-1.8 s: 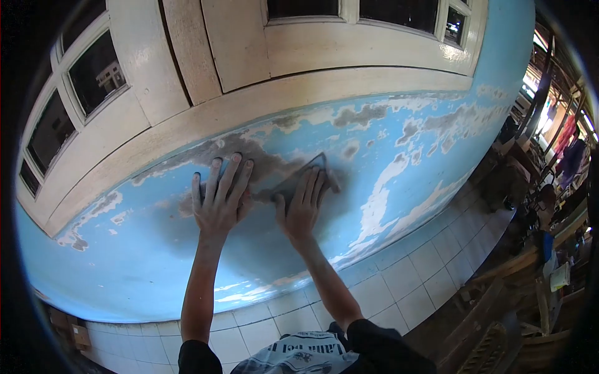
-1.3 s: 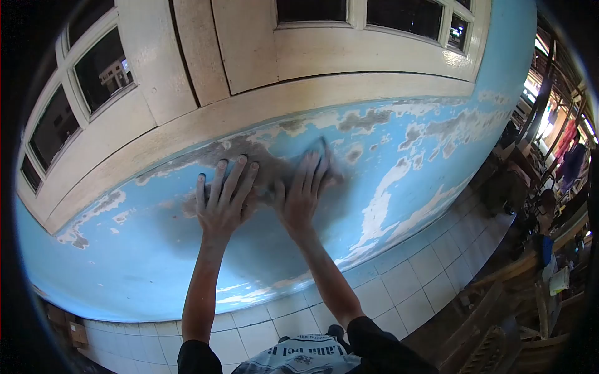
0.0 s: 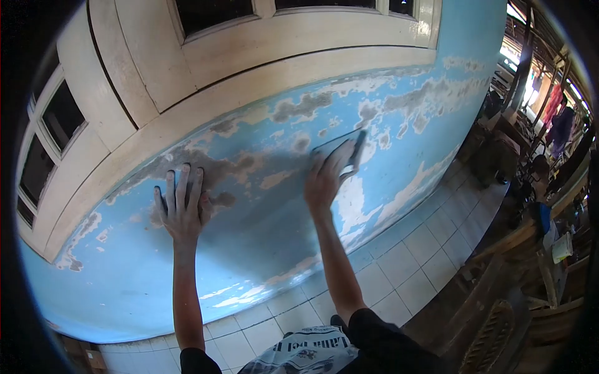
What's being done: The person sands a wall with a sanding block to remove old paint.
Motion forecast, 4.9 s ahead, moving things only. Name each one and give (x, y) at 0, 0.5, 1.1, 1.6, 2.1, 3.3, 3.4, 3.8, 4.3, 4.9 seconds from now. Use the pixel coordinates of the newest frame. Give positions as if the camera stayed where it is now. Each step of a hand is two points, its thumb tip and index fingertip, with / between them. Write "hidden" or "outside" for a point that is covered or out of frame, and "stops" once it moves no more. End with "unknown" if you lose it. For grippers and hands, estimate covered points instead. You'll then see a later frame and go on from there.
dark sanding block: (340, 155) (337, 161) (349, 106) (321, 148) (356, 118) (391, 129) (389, 130) (388, 137) (392, 130) (384, 139)
left hand: (200, 191)/(198, 168) (199, 193)/(196, 171) (199, 195)/(192, 172) (206, 184)/(207, 161) (227, 165)/(240, 137) (230, 162)/(237, 138) (230, 162)/(236, 138) (233, 162)/(238, 137) stops
right hand: (318, 155)/(346, 144) (319, 160)/(347, 147) (312, 121)/(352, 99) (302, 147)/(330, 122) (340, 119)/(366, 104) (382, 123)/(403, 121) (379, 124)/(401, 121) (384, 129)/(404, 123) (377, 126)/(396, 119) (375, 134)/(395, 131)

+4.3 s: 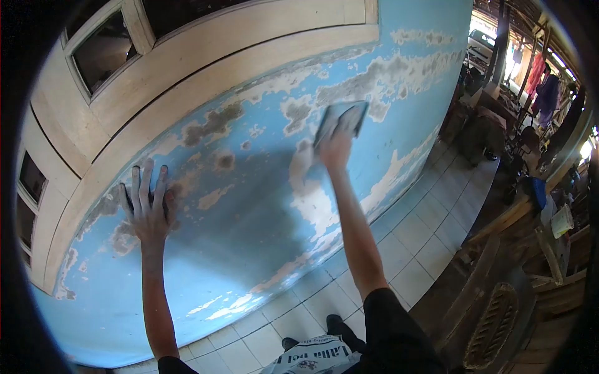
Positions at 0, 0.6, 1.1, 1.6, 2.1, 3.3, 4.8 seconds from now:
dark sanding block: (341, 123) (332, 135) (337, 138) (311, 160) (279, 153) (230, 196) (272, 164)
left hand: (164, 190)/(163, 167) (164, 189)/(164, 165) (197, 174)/(206, 147) stops
right hand: (321, 122)/(344, 110) (319, 131)/(344, 124) (319, 136)/(344, 126) (293, 160)/(316, 147) (258, 159)/(287, 137) (216, 205)/(230, 177) (252, 175)/(273, 151)

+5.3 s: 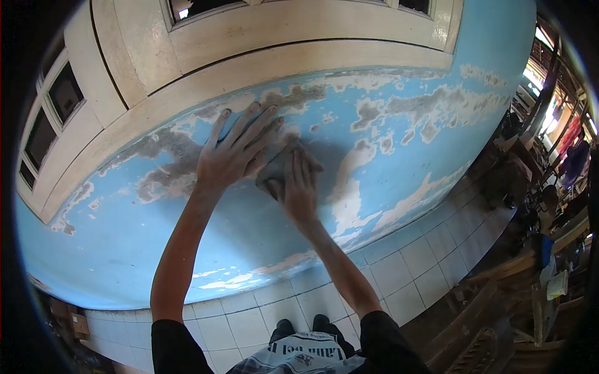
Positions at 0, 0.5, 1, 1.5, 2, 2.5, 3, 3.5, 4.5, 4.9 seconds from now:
dark sanding block: (290, 168) (322, 136) (343, 140) (276, 193) (233, 194) (185, 183) (152, 188) (119, 186) (141, 206) (124, 190)
left hand: (262, 143)/(279, 122) (261, 143)/(279, 121) (261, 145)/(279, 120) (198, 186)/(202, 164) (134, 201)/(118, 184) (109, 223)/(96, 213) (109, 224)/(98, 214) stops
right hand: (285, 170)/(300, 150) (297, 151)/(315, 130) (315, 148)/(342, 136) (258, 197)/(285, 179) (213, 196)/(236, 172) (177, 195)/(173, 171) (148, 201)/(142, 191) (116, 191)/(117, 170) (133, 209)/(141, 183) (118, 201)/(124, 173)

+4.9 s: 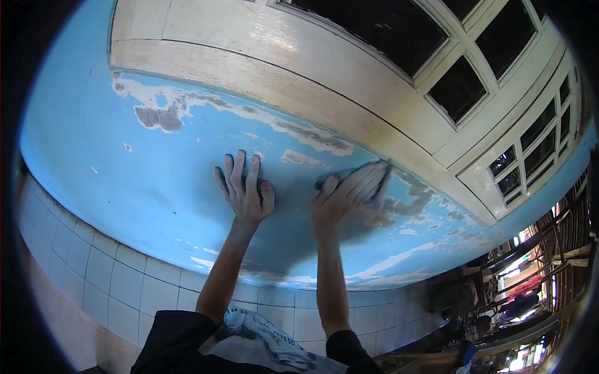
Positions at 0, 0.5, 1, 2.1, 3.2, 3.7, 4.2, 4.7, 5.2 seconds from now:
dark sanding block: (357, 185) (342, 193) (397, 209) (381, 198) (316, 183) (377, 204) (378, 233) (361, 232) (367, 221)
right hand: (328, 181)/(365, 170) (336, 189)/(368, 181) (383, 186)/(411, 191) (350, 181)/(379, 181) (321, 183)/(344, 174) (358, 195)/(379, 188) (358, 219)/(382, 221) (357, 227)/(378, 226) (361, 219)/(384, 212)

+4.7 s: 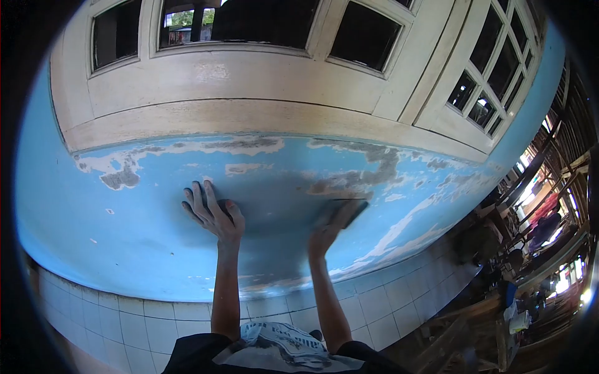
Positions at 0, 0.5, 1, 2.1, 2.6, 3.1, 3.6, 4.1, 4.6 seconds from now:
dark sanding block: (342, 214) (342, 202) (377, 205) (259, 185) (260, 174) (255, 189) (235, 189) (191, 197) (146, 190)
left hand: (228, 200)/(205, 181) (227, 201)/(205, 182) (227, 201)/(204, 183) (273, 205)/(247, 182) (285, 180)/(262, 157) (285, 183)/(250, 170) (254, 179)/(214, 176) (206, 190)/(170, 194) (166, 184)/(142, 182)
right hand: (335, 211)/(357, 203) (335, 201)/(356, 187) (374, 194)/(391, 192) (296, 200)/(283, 187) (297, 164)/(284, 161) (279, 157)/(268, 155) (279, 154)/(267, 150) (274, 155)/(264, 152) (249, 169)/(234, 164)

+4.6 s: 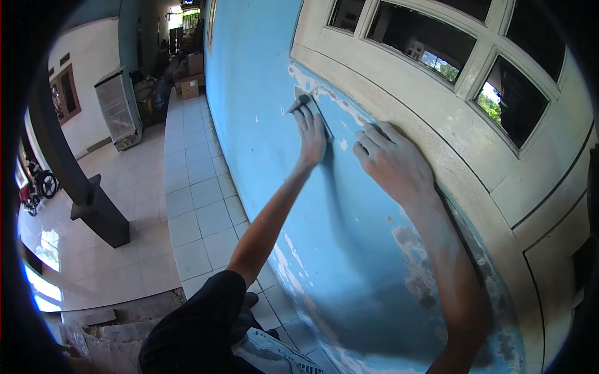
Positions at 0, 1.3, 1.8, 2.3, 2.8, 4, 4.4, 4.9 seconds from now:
dark sanding block: (311, 117) (332, 149) (331, 134) (315, 131) (300, 113) (282, 67) (280, 62) (283, 79)
left hand: (324, 127)/(313, 112) (346, 161)/(327, 138) (344, 149)/(328, 125) (331, 140)/(315, 120) (310, 119)/(296, 102) (293, 78)/(289, 65) (294, 75)/(284, 60) (295, 89)/(284, 73)
right hand: (371, 157)/(366, 145) (375, 136)/(371, 130) (365, 133)/(362, 126) (365, 128)/(360, 120) (327, 109)/(323, 102) (315, 99)/(313, 91) (316, 101)/(314, 92) (307, 88)/(305, 71)

